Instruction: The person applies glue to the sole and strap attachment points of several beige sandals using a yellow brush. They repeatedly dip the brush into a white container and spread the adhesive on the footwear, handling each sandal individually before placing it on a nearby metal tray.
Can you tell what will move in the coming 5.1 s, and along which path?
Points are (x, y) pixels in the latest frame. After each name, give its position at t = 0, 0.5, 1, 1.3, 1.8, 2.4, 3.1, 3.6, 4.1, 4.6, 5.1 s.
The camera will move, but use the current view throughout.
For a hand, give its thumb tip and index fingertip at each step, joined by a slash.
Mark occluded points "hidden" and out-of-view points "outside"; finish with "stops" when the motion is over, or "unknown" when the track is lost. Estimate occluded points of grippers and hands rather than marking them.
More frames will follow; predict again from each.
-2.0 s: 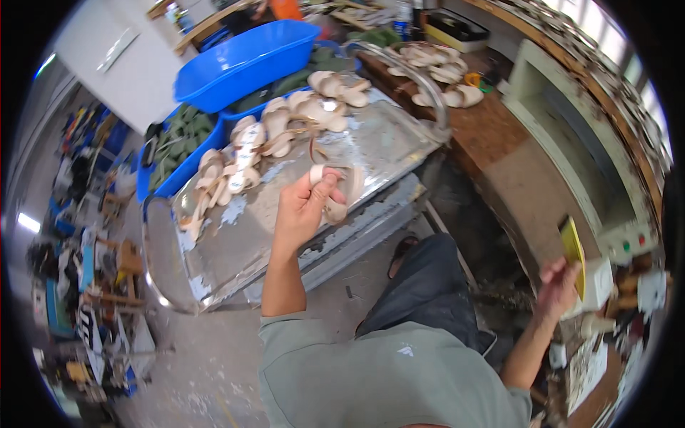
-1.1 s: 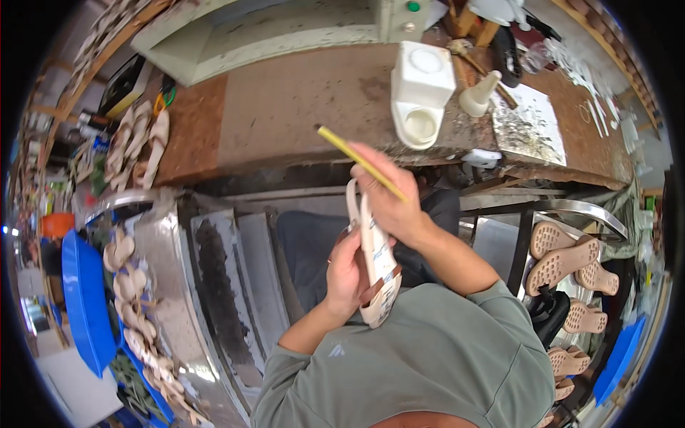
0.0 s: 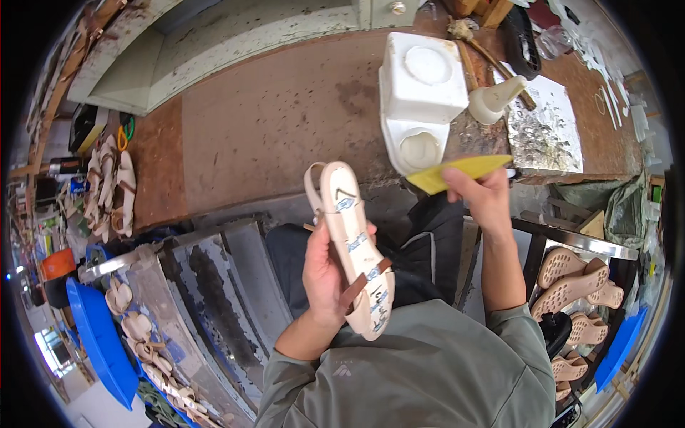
beige sandal with brown strap: (356, 251) (360, 304) (354, 342) (347, 348) (351, 359) (362, 357) (361, 353) (354, 364) (286, 358) (288, 323) (277, 378)
yellow glue brush: (458, 172) (427, 285) (435, 350) (415, 368) (425, 381) (446, 389) (445, 378) (435, 388) (473, 318) (444, 297) (452, 392)
left hand: (320, 225)/(356, 207) (313, 277)/(368, 259) (303, 322)/(358, 300) (291, 329)/(354, 320) (295, 337)/(350, 323) (310, 344)/(352, 304) (306, 345)/(345, 305) (292, 349)/(356, 322) (224, 353)/(234, 299) (324, 399)/(332, 369) (363, 383)/(370, 378)
right hand: (448, 171)/(444, 173) (417, 294)/(418, 275) (429, 353)/(429, 340) (413, 373)/(412, 363) (417, 385)/(421, 376) (438, 396)/(442, 382) (435, 380)/(440, 370) (426, 385)/(424, 385) (489, 309)/(472, 305) (425, 300)/(425, 302) (446, 398)/(435, 385)

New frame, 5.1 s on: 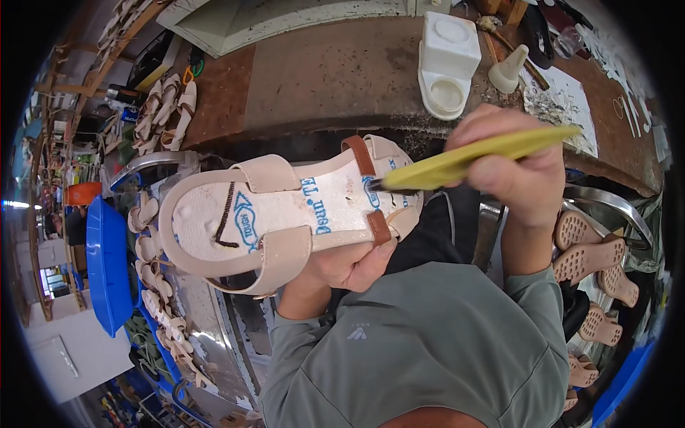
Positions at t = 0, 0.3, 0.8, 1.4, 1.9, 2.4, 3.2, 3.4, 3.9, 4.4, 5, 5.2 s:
beige sandal with brown strap: (300, 207) (294, 203) (284, 190) (299, 110) (328, 107) (337, 119) (349, 154) (347, 160) (348, 159) (332, 163) (320, 162) (317, 160)
yellow glue brush: (476, 157) (450, 246) (466, 255) (473, 100) (475, 105) (469, 105) (453, 206) (454, 228) (462, 241) (471, 201) (453, 184) (456, 152)
left hand: (384, 235)/(393, 225) (378, 235)/(386, 215) (373, 216)/(372, 198) (331, 138)/(325, 114) (331, 113)/(336, 102) (327, 154)/(346, 121) (347, 221)/(366, 222) (337, 226)/(368, 218) (349, 238)/(364, 239) (362, 257)/(362, 254) (351, 242)/(351, 245) (343, 235)/(348, 237)
right hand: (472, 168)/(458, 143) (444, 267)/(443, 239) (455, 260)/(458, 231) (465, 97)/(464, 94) (462, 104)/(461, 102) (464, 105)/(464, 104) (438, 220)/(445, 195) (440, 240)/(447, 215) (459, 253)/(460, 230) (467, 222)/(462, 192) (444, 223)/(432, 187) (469, 165)/(450, 143)

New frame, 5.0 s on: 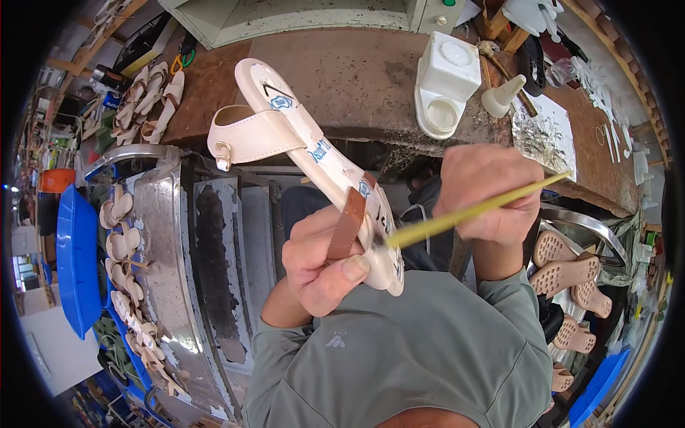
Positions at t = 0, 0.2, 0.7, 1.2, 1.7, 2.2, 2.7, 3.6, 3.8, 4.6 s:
beige sandal with brown strap: (334, 177) (331, 174) (307, 173) (299, 162) (335, 204) (327, 181) (338, 199) (364, 206) (361, 208) (351, 198)
yellow glue brush: (471, 212) (476, 182) (433, 173) (496, 199) (434, 148) (444, 165) (420, 312) (455, 288) (457, 273) (412, 335)
left hand: (364, 262)/(360, 264) (356, 254)/(355, 255) (327, 238)/(321, 182) (286, 207)/(304, 137) (271, 195)/(320, 175) (338, 226)/(331, 203) (366, 241)/(362, 214) (349, 255)/(336, 221) (344, 259)/(317, 227) (360, 259)/(344, 211)
right hand: (459, 248)/(452, 213) (487, 195)/(471, 173) (439, 169)/(421, 161) (522, 189)/(498, 167) (418, 109)/(414, 132) (444, 132)/(435, 151) (405, 307)/(405, 294) (442, 298)/(446, 273) (454, 288)/(458, 272) (399, 343)/(397, 331)

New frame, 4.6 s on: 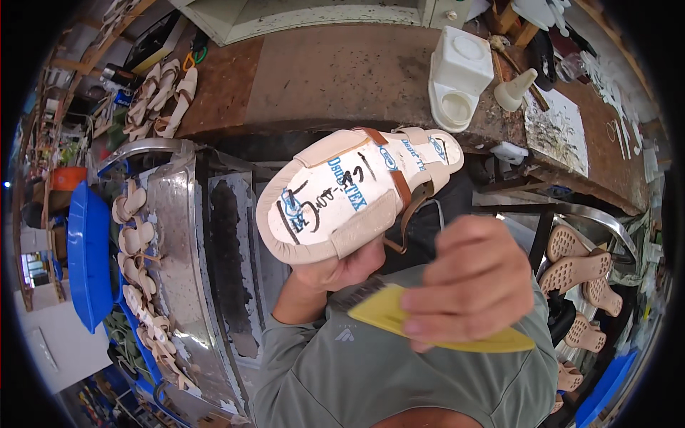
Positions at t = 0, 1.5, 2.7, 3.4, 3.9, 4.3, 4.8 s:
beige sandal with brown strap: (369, 187) (308, 168) (336, 120) (381, 121) (405, 121) (414, 145) (419, 159)
yellow glue brush: (433, 323) (479, 166) (494, 122) (481, 120) (471, 142) (482, 198) (496, 246)
left hand: (378, 249)/(364, 200) (267, 222)/(244, 190) (345, 154)/(355, 155) (376, 152)/(386, 164) (414, 181)/(416, 201) (419, 229)/(414, 239) (419, 254)/(410, 257)
right hand: (419, 332)/(419, 318) (470, 150)/(443, 151) (495, 118)/(483, 116) (475, 118)/(472, 118) (462, 150)/(470, 131) (472, 209)/(485, 188) (485, 254)/(494, 235)

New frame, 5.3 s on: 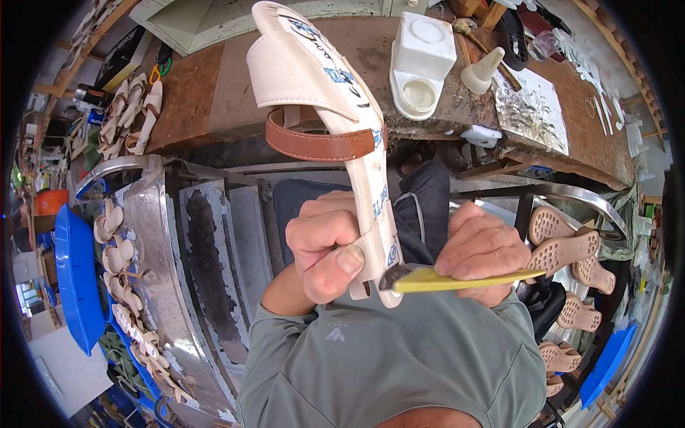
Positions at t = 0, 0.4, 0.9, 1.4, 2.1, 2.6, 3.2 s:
beige sandal with brown strap: (353, 150) (340, 157) (351, 156) (331, 181) (205, 130) outside hidden
yellow glue brush: (460, 280) (456, 265) (469, 204) (455, 132) (365, 188) (255, 28) hidden
left hand: (358, 254)/(361, 255) (356, 261)/(356, 258) (369, 276)/(361, 273) (318, 299)/(334, 295) (199, 203)/(239, 168) (190, 77)/(188, 67) unknown
right hand: (455, 290)/(458, 271) (443, 273)/(450, 259) (454, 214)/(465, 191) (445, 154)/(446, 112) (338, 169)/(320, 188) (228, 31)/(243, 51) unknown

